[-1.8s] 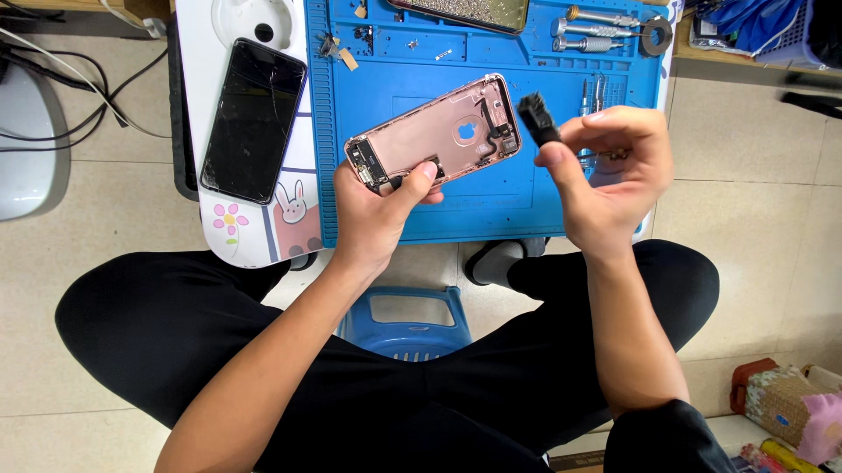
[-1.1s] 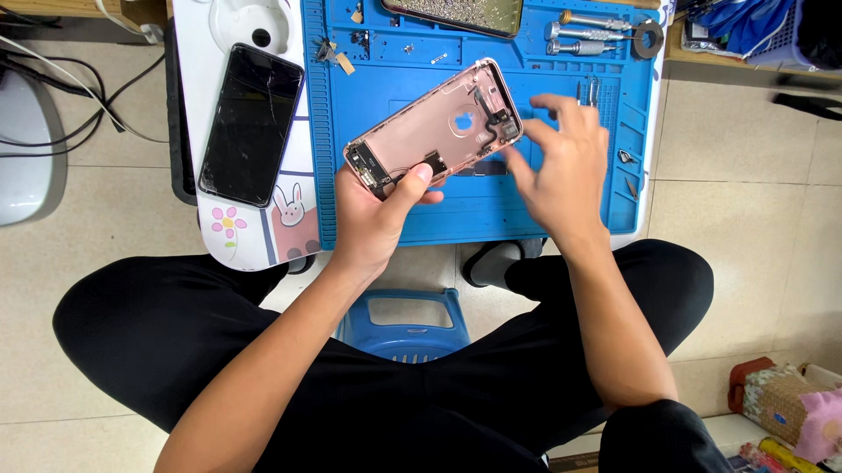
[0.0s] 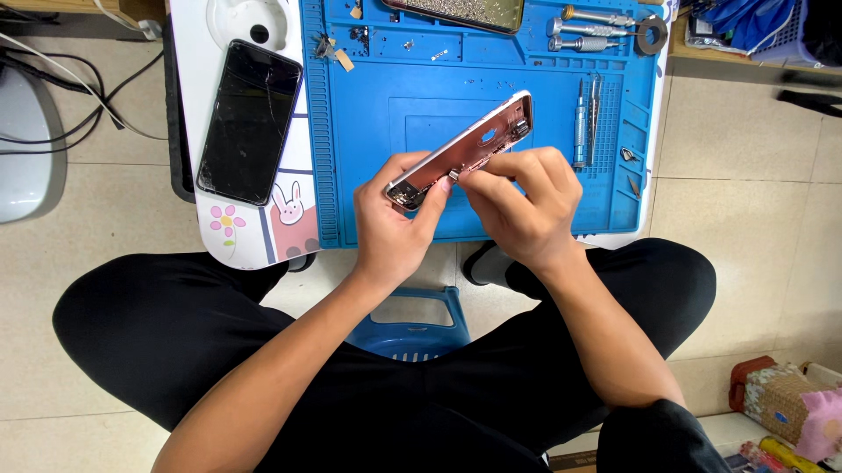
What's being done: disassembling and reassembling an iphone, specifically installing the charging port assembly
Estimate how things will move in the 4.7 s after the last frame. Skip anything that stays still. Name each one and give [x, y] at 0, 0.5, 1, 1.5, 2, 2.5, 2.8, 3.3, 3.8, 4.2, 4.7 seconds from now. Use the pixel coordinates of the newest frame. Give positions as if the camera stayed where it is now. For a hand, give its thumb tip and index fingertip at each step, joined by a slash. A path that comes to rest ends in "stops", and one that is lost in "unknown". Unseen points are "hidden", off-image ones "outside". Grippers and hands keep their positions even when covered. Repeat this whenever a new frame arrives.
rose gold iPhone rear housing: [459, 152] [451, 144] [452, 145] [452, 148] [441, 146] [432, 133] [433, 133] [437, 134] [426, 135] [433, 135] [441, 133]
left hand: [442, 179]/[442, 160] [442, 172]/[436, 157] [449, 173]/[441, 162] [450, 172]/[442, 158] [439, 168]/[437, 159] [429, 158]/[424, 130] [433, 150]/[427, 136] [448, 158]/[435, 140] [433, 155]/[420, 140] [439, 157]/[426, 141] [448, 153]/[434, 135]
right hand: [463, 168]/[465, 179] [459, 180]/[452, 184] [466, 165]/[459, 162] [469, 168]/[465, 178] [461, 172]/[459, 178] [532, 134]/[541, 134] [526, 134]/[532, 137] [526, 137]/[525, 136] [527, 134]/[524, 134] [526, 134]/[529, 134] [538, 151]/[542, 155]

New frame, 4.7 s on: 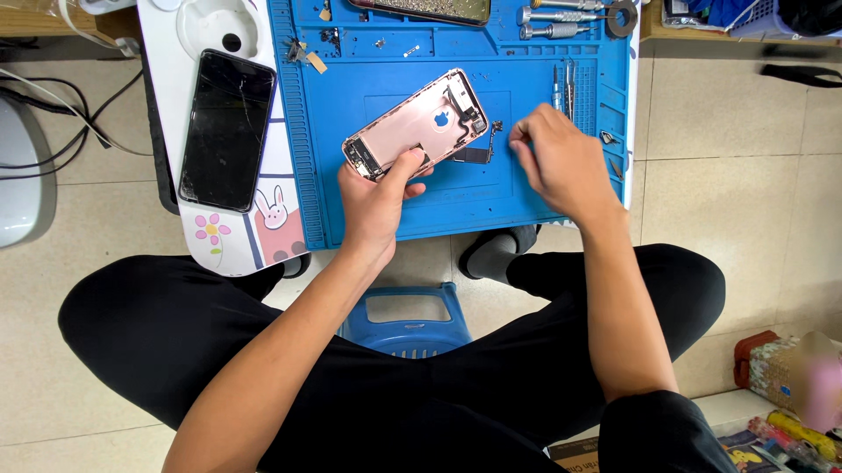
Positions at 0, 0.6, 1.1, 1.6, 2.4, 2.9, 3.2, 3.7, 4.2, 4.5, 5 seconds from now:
rose gold iPhone rear housing: [416, 129] [436, 133] [450, 151] [446, 156] [458, 148] [463, 149] [459, 151] [451, 158] [457, 159] [458, 152] [463, 153]
left hand: [424, 148]/[410, 132] [436, 156]/[426, 142] [446, 172]/[437, 161] [445, 179]/[434, 166] [450, 183]/[440, 158] [443, 182]/[441, 169] [438, 181]/[436, 173] [429, 186]/[432, 162] [435, 197]/[443, 149] [432, 198]/[439, 147] [439, 195]/[445, 150]
right hand: [516, 141]/[519, 144] [517, 130]/[514, 97] [460, 175]/[491, 103] [456, 173]/[487, 128] [462, 152]/[499, 118] [470, 153]/[508, 121] [464, 157]/[499, 122] [438, 172]/[438, 177] [438, 177]/[437, 188] [447, 185]/[439, 190] [451, 184]/[451, 187]

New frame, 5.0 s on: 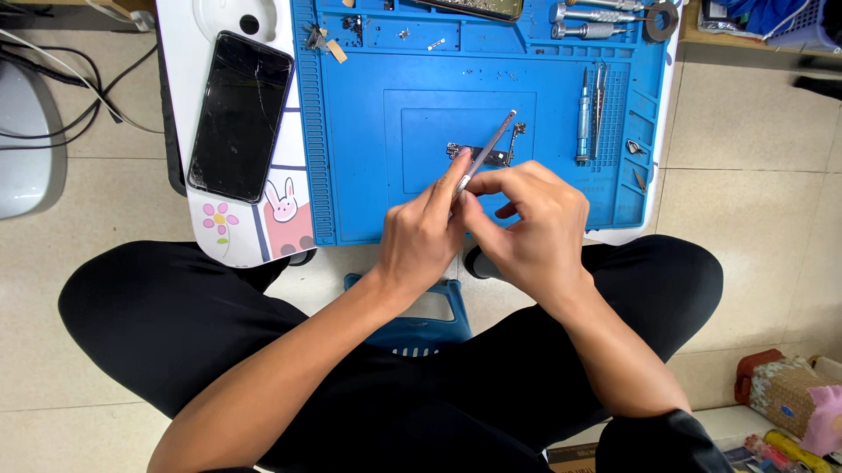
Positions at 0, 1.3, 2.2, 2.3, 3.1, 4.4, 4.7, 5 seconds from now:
rose gold iPhone rear housing: [484, 155] [490, 160] [479, 163] [480, 164] [487, 186] [488, 217] stops
left hand: [455, 195]/[466, 150] [468, 202]/[475, 154] [447, 185]/[443, 157] [448, 187]/[444, 158] [456, 200]/[459, 181] [467, 214]/[447, 225] stops
right hand: [469, 187]/[470, 190] [478, 192]/[479, 199] [556, 141]/[563, 159] [556, 142]/[562, 160] [584, 109]/[554, 109] [480, 168]/[470, 165] stops

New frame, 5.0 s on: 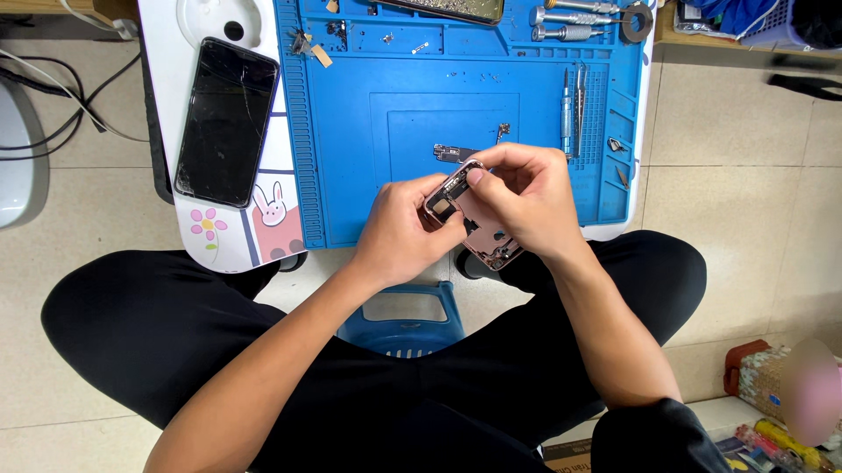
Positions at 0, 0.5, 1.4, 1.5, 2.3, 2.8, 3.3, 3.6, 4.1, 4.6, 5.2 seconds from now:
rose gold iPhone rear housing: [476, 215] [476, 213] [464, 212] [464, 213] [470, 216] [478, 225] [475, 221] [470, 218] [482, 217] [475, 215] [480, 195]
left hand: [459, 214]/[440, 225] [460, 212]/[445, 225] [452, 215]/[458, 205] [453, 217]/[457, 207] [451, 219]/[447, 226] [456, 222]/[443, 232] [454, 219]/[448, 231] [451, 215]/[448, 226] [457, 213]/[449, 222] [458, 213]/[449, 222] [453, 200]/[458, 194]
right hand: [470, 170]/[459, 166] [472, 171]/[461, 162] [465, 170]/[462, 165] [463, 171]/[464, 167] [475, 168]/[461, 166] [474, 172]/[464, 174] [472, 170]/[464, 174] [467, 168]/[459, 174] [479, 168]/[459, 174] [468, 176]/[463, 181] [518, 143]/[490, 120]

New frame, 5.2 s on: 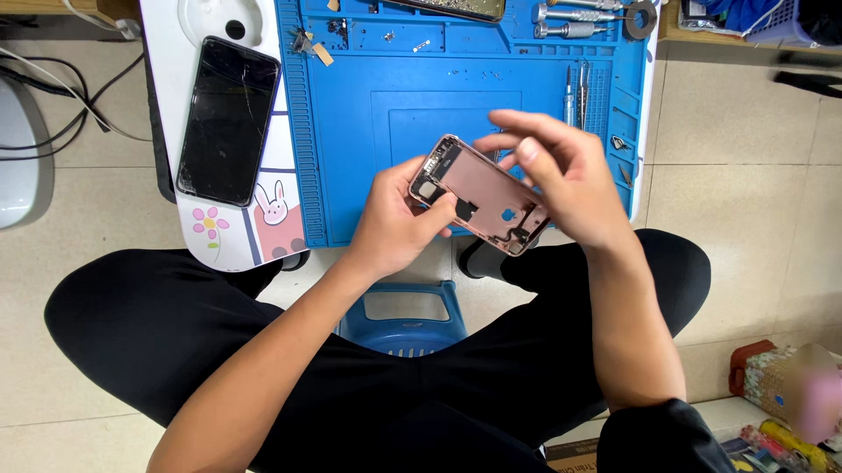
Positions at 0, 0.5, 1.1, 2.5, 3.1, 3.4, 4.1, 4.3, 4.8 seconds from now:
rose gold iPhone rear housing: [482, 194] [428, 120] [418, 105] [461, 147] [462, 147] [463, 142] [460, 136] [456, 138] [448, 133]
black iPhone logic board: [474, 157] [482, 159] [466, 174] [467, 173] [468, 171] [475, 166] [475, 157] [471, 161] [467, 156]
left hand: [454, 199]/[459, 193] [404, 140]/[398, 122] [398, 132]/[382, 105] [423, 153]/[429, 130] [443, 169]/[436, 137] [445, 166]/[436, 140] [440, 162]/[428, 134] [443, 163]/[426, 136] [440, 158]/[420, 133]
right hand: [519, 143]/[492, 120] [500, 148]/[501, 135] [482, 171]/[481, 162] [485, 168]/[489, 142] [487, 164]/[491, 141] [481, 164]/[494, 126] [489, 152]/[497, 141] [484, 157]/[497, 149] [490, 156]/[493, 149]

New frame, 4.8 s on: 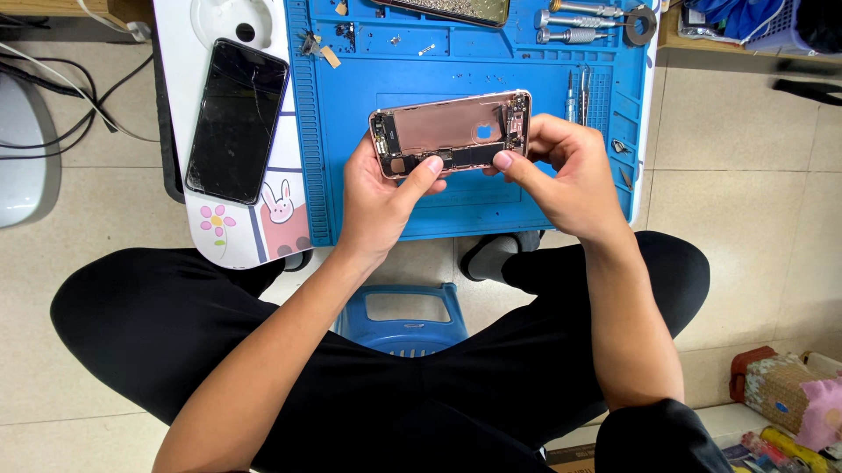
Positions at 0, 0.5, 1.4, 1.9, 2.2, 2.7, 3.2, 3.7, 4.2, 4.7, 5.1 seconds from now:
rose gold iPhone rear housing: [450, 134] [436, 131] [447, 143] [447, 140] [442, 138] [435, 129] [438, 152] [435, 162] stops
black iPhone logic board: [468, 156] [462, 152] [470, 158] [470, 158] [468, 155] [461, 147] [455, 172] [452, 171] [452, 175] [451, 175] [443, 178]
left hand: [442, 159]/[423, 134] [440, 152]/[418, 131] [448, 166]/[425, 139] [448, 165]/[419, 139] [448, 164]/[419, 137] [431, 148]/[408, 122] [459, 181]/[430, 110] [453, 184]/[451, 139] [458, 191]/[427, 168] [460, 184]/[451, 176] [449, 180]/[443, 174]
right hand: [491, 157]/[494, 151] [538, 114]/[530, 102] [506, 140]/[509, 140] [513, 136]/[510, 138] [513, 141]/[511, 141] [508, 140]/[504, 123] [485, 161]/[484, 136] [477, 152]/[463, 144] [481, 146]/[475, 147] [489, 139]/[481, 135] [499, 138]/[491, 134]

